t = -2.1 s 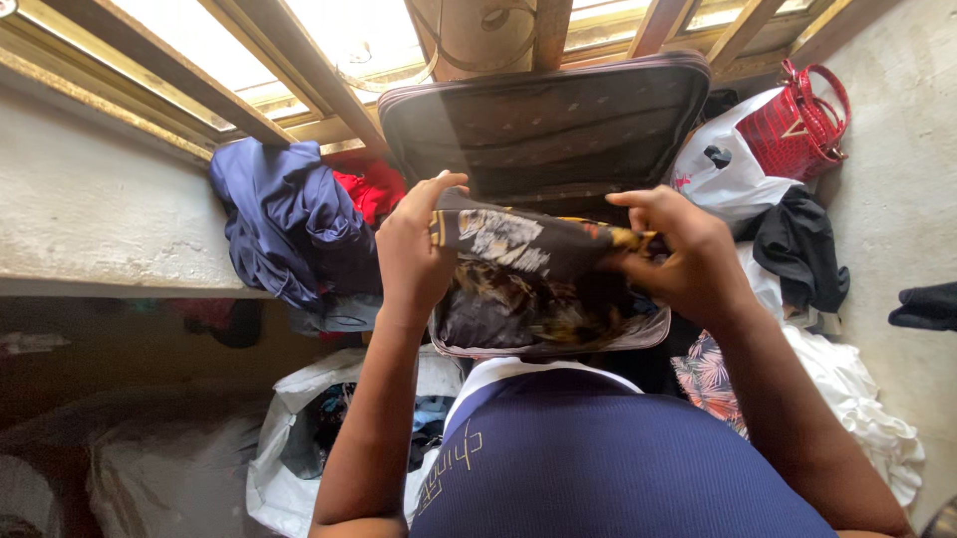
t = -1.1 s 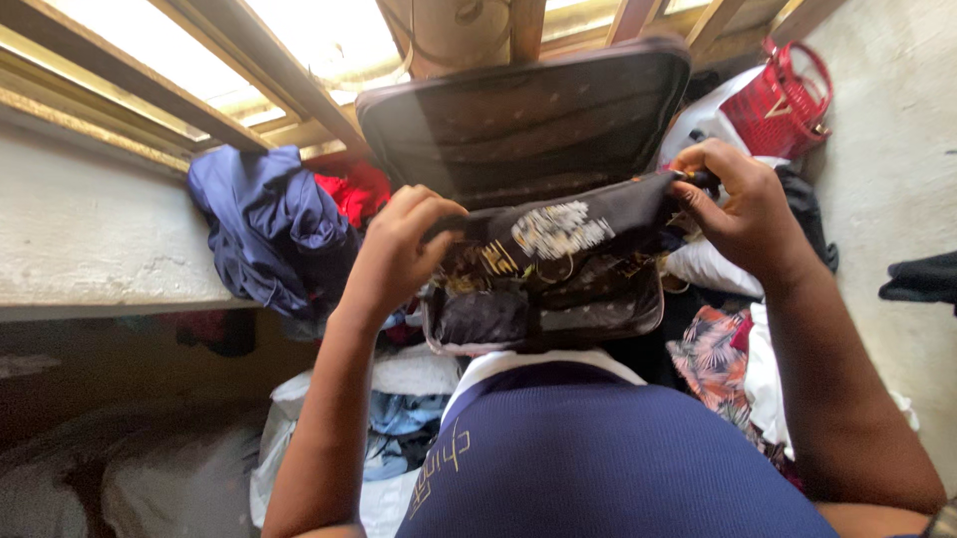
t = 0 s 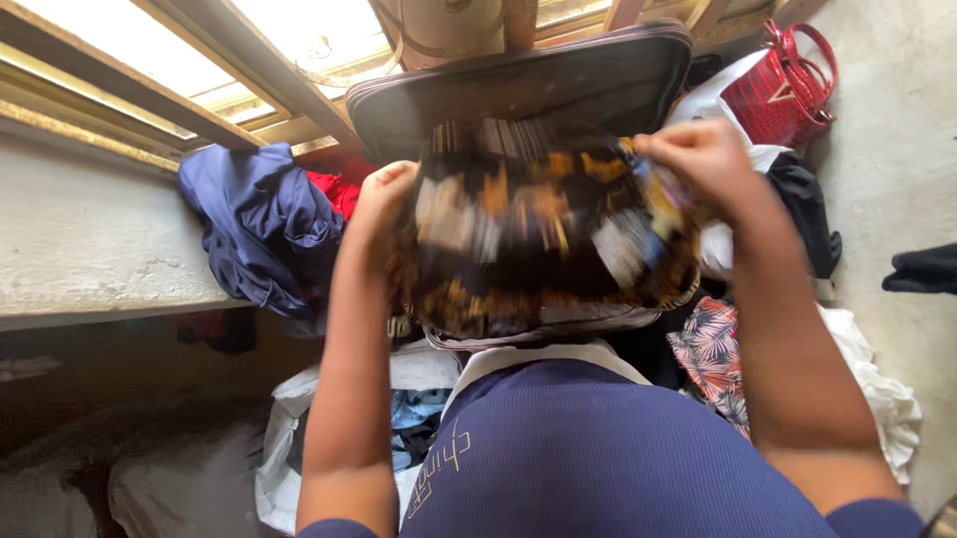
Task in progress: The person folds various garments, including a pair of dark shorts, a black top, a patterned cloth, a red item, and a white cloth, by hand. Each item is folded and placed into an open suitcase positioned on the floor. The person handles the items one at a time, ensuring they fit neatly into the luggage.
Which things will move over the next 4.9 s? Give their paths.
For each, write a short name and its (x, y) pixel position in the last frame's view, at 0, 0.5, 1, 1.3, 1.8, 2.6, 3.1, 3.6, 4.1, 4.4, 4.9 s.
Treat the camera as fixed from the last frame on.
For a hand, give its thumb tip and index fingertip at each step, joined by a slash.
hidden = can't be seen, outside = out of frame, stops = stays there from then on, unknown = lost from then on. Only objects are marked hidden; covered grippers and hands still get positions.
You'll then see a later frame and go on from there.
black and gold patterned cloth: (538, 232) (554, 155) (528, 279) (528, 299) (542, 228) (537, 262) (553, 321) (541, 305) (562, 247) (564, 275) (507, 240)
left hand: (421, 164)/(429, 169) (556, 216)/(545, 173) (524, 245)/(551, 229) (492, 245)/(511, 234) (521, 236)/(535, 206) (508, 281)/(531, 247) (512, 352)/(539, 328) (492, 274)/(520, 279) (541, 266)/(539, 252) (564, 286)/(567, 278) (534, 285)/(524, 279)
right hand: (645, 147)/(650, 163) (561, 184)/(564, 178) (565, 265)/(527, 190) (560, 287)/(562, 278) (582, 207)/(568, 203) (575, 277)/(557, 251) (584, 286)/(548, 293) (567, 317)/(559, 320) (598, 278)/(586, 261) (604, 292)/(581, 287) (582, 298)/(595, 281)

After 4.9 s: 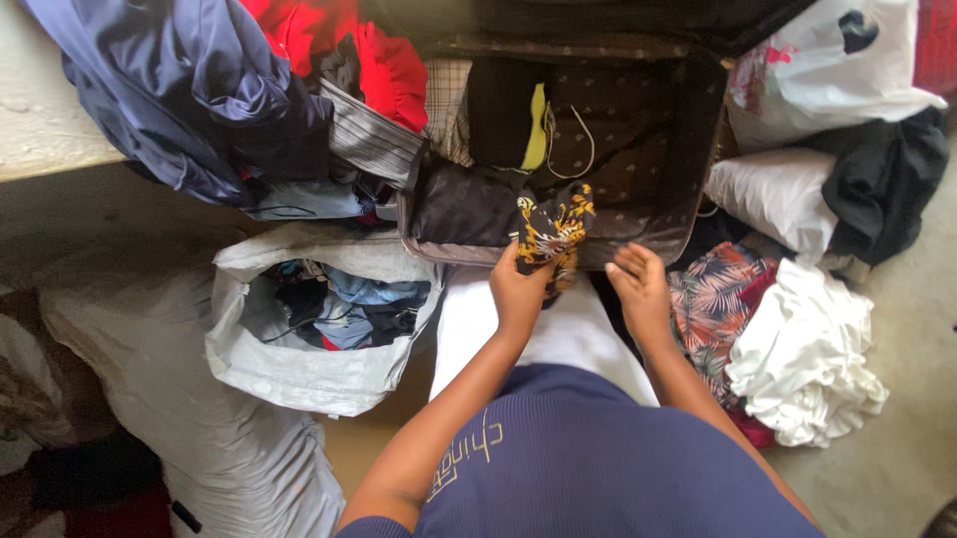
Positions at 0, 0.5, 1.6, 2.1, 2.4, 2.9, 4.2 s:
black and gold patterned cloth: (553, 232) (524, 160) (460, 96) (460, 101) (435, 109) (460, 124) (460, 124)
left hand: (560, 257)/(548, 241) (482, 142)/(480, 135) (466, 154)/(462, 130) (467, 171)/(464, 169) (451, 175)/(445, 152) (419, 139)/(408, 130) (746, 434)/(743, 437)
right hand: (610, 267)/(630, 244) (525, 155)/(528, 142) (442, 125)/(432, 98) (428, 136)/(429, 113) (438, 136)/(429, 107) (506, 232)/(498, 227) (753, 441)/(743, 430)

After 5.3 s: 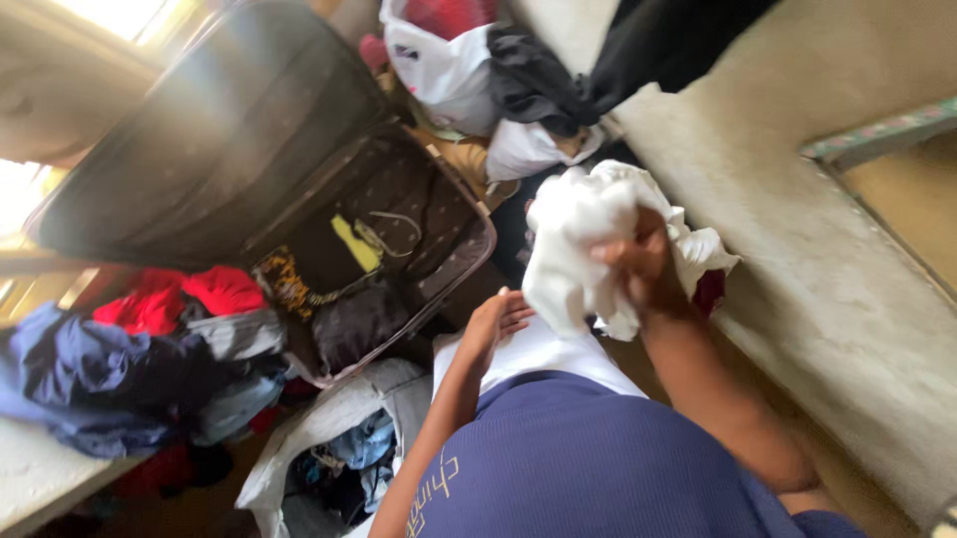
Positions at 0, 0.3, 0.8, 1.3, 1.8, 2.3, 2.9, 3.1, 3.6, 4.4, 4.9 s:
white ruffled garment: (591, 247) (598, 266) (397, 274) (274, 251) (274, 243) stops
crimson red cloth: (709, 290) (709, 290) (709, 290) (709, 290) (709, 290) (709, 290) (709, 290) (709, 290) (709, 290) (709, 290) (490, 301)
orange leaf-print garment: (530, 200) (530, 200) (530, 200) (530, 200) (530, 200) (471, 292) (474, 305) (474, 315) (479, 249) (494, 139) (494, 139)
light grey garment: hidden hidden hidden hidden (506, 310) (504, 347) (500, 346) (486, 375) (491, 337) (535, 240) (525, 244)
left hand: (503, 289)/(527, 295) (458, 275)/(495, 285) (251, 220)/(280, 207) (200, 250)/(208, 242) (430, 348)/(427, 342) (469, 318)/(462, 294) (491, 359)/(485, 333) (475, 387)/(476, 349) (479, 343)/(498, 305) (469, 226)/(476, 214) (468, 287)/(467, 286)
right hand: (607, 240)/(600, 212) (557, 285)/(551, 258) (444, 325)/(433, 310) (485, 310)/(480, 299) (534, 366)/(534, 364) (527, 333)/(527, 318) (503, 340)/(504, 327) (495, 383)/(500, 372) (484, 345)/(495, 337) (556, 196)/(554, 182) (493, 338)/(498, 332)

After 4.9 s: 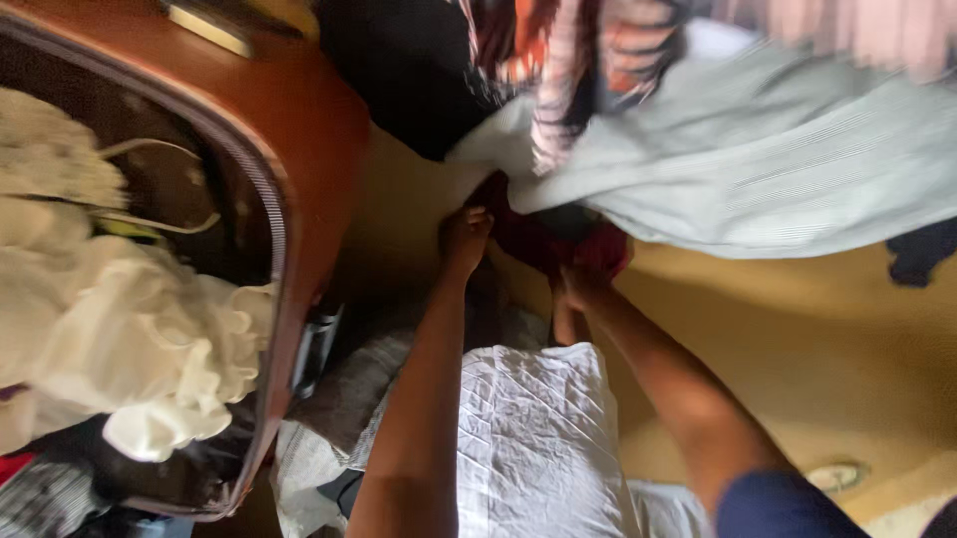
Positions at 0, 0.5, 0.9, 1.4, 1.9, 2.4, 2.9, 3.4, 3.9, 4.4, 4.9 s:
crimson red cloth: (556, 242) (514, 275) outside hidden hidden hidden hidden hidden hidden hidden hidden
left hand: (489, 214)/(484, 209) (490, 323)/(483, 297) outside unknown
right hand: (559, 274)/(562, 260) (528, 319)/(543, 287) outside unknown

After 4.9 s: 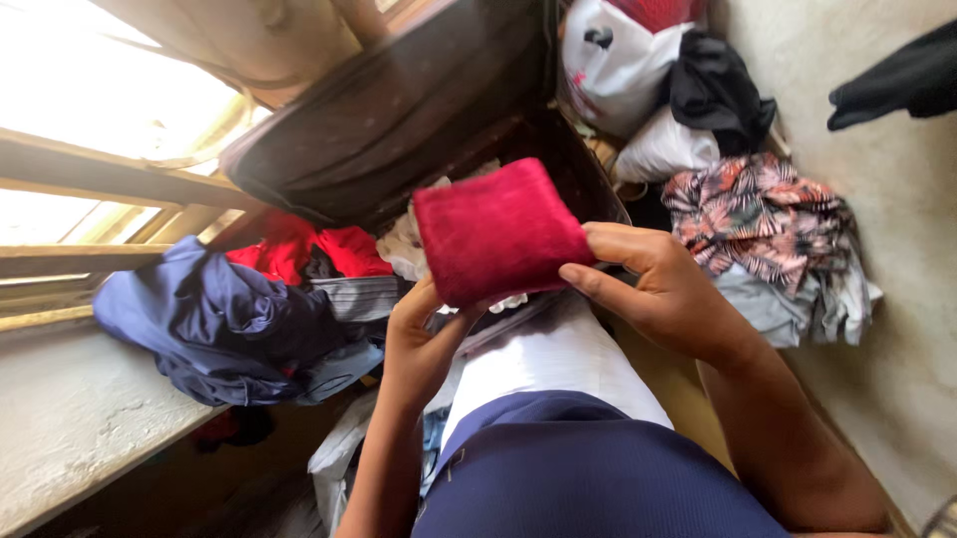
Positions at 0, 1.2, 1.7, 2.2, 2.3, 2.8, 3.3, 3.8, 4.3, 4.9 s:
crimson red cloth: (498, 235) (536, 236) (531, 199) (474, 202) (464, 214) (446, 255) (460, 258) (485, 217) (443, 245) (436, 253)
left hand: (484, 308)/(486, 282) (536, 301)/(503, 246) (521, 248)/(495, 213) (460, 257)/(427, 223) (440, 261)/(428, 226) (452, 275)/(426, 228) (436, 262)/(453, 253) (434, 260)/(445, 246) (437, 261)/(444, 241) (444, 259)/(458, 244)
right hand: (570, 280)/(572, 269) (604, 231)/(590, 206) (579, 232)/(552, 198) (524, 181)/(513, 196) (514, 177)/(503, 193) (504, 192)/(482, 220) (497, 260)/(480, 215) (519, 192)/(511, 185) (481, 242)/(464, 239) (510, 282)/(448, 226)

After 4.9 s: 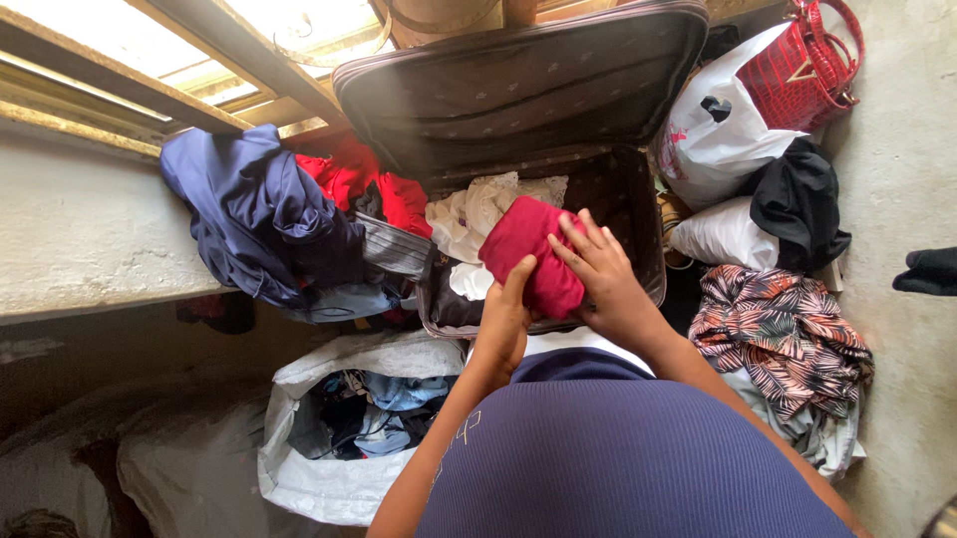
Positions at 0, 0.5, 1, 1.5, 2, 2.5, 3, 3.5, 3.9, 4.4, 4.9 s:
white ruffled garment: (471, 224) (471, 224) (471, 224) (471, 224) (471, 224) (471, 224) (471, 224) (471, 224) (494, 226) (495, 213) (512, 202)
crimson red cloth: (535, 257) (568, 245) (555, 262) (565, 278) (606, 237) (586, 179) (595, 163) (588, 161) (603, 164) stops
left hand: (524, 263)/(536, 255) (534, 266)/(539, 249) (513, 261)/(515, 250) (532, 296)/(511, 279) (594, 264)/(575, 241) (570, 200)/(557, 199) (581, 191)/(561, 198) (540, 216)/(536, 202) (491, 227)/(497, 222) (499, 211)/(517, 186) (363, 191)/(361, 165)
right hand: (573, 311)/(549, 237) (595, 265)/(592, 250) (592, 274)/(575, 281) (571, 292)/(552, 293) (605, 273)/(603, 265) (594, 206)/(603, 191) (581, 209)/(588, 175) (583, 212)/(589, 180) (577, 258)/(574, 239) (545, 275)/(549, 217) (643, 205)/(637, 193)

